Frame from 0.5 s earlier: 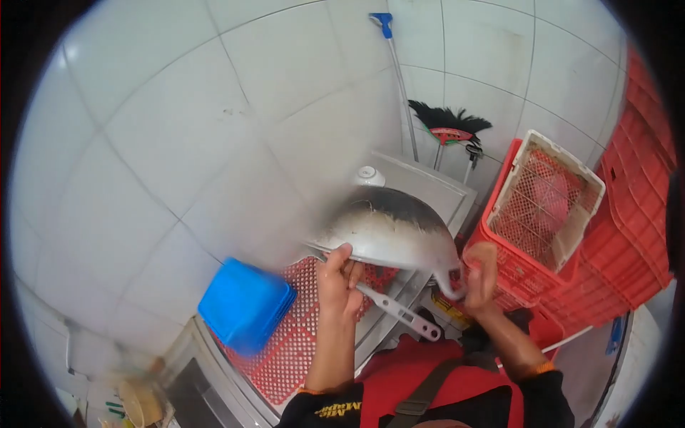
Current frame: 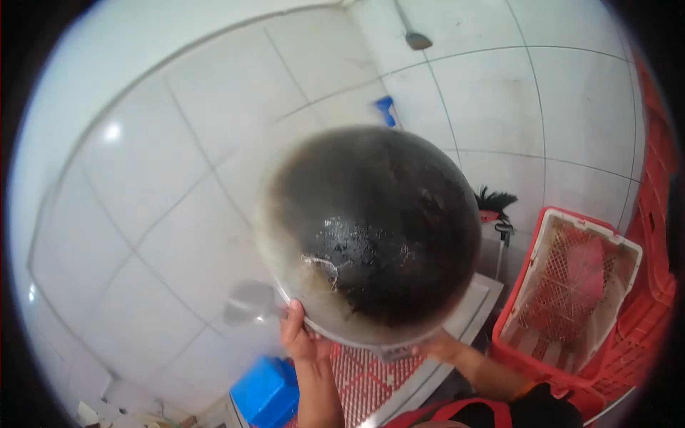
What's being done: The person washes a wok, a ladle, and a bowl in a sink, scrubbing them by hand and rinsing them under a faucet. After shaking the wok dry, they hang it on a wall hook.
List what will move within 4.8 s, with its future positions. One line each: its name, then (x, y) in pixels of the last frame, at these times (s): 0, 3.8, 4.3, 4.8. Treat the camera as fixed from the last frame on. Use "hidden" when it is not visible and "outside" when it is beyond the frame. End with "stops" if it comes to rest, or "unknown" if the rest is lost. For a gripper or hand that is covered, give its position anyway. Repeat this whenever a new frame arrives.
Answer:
metal wok with blackened bottom: (369, 238) hidden hidden (473, 26)
metal ladle: (268, 307) hidden hidden (303, 393)

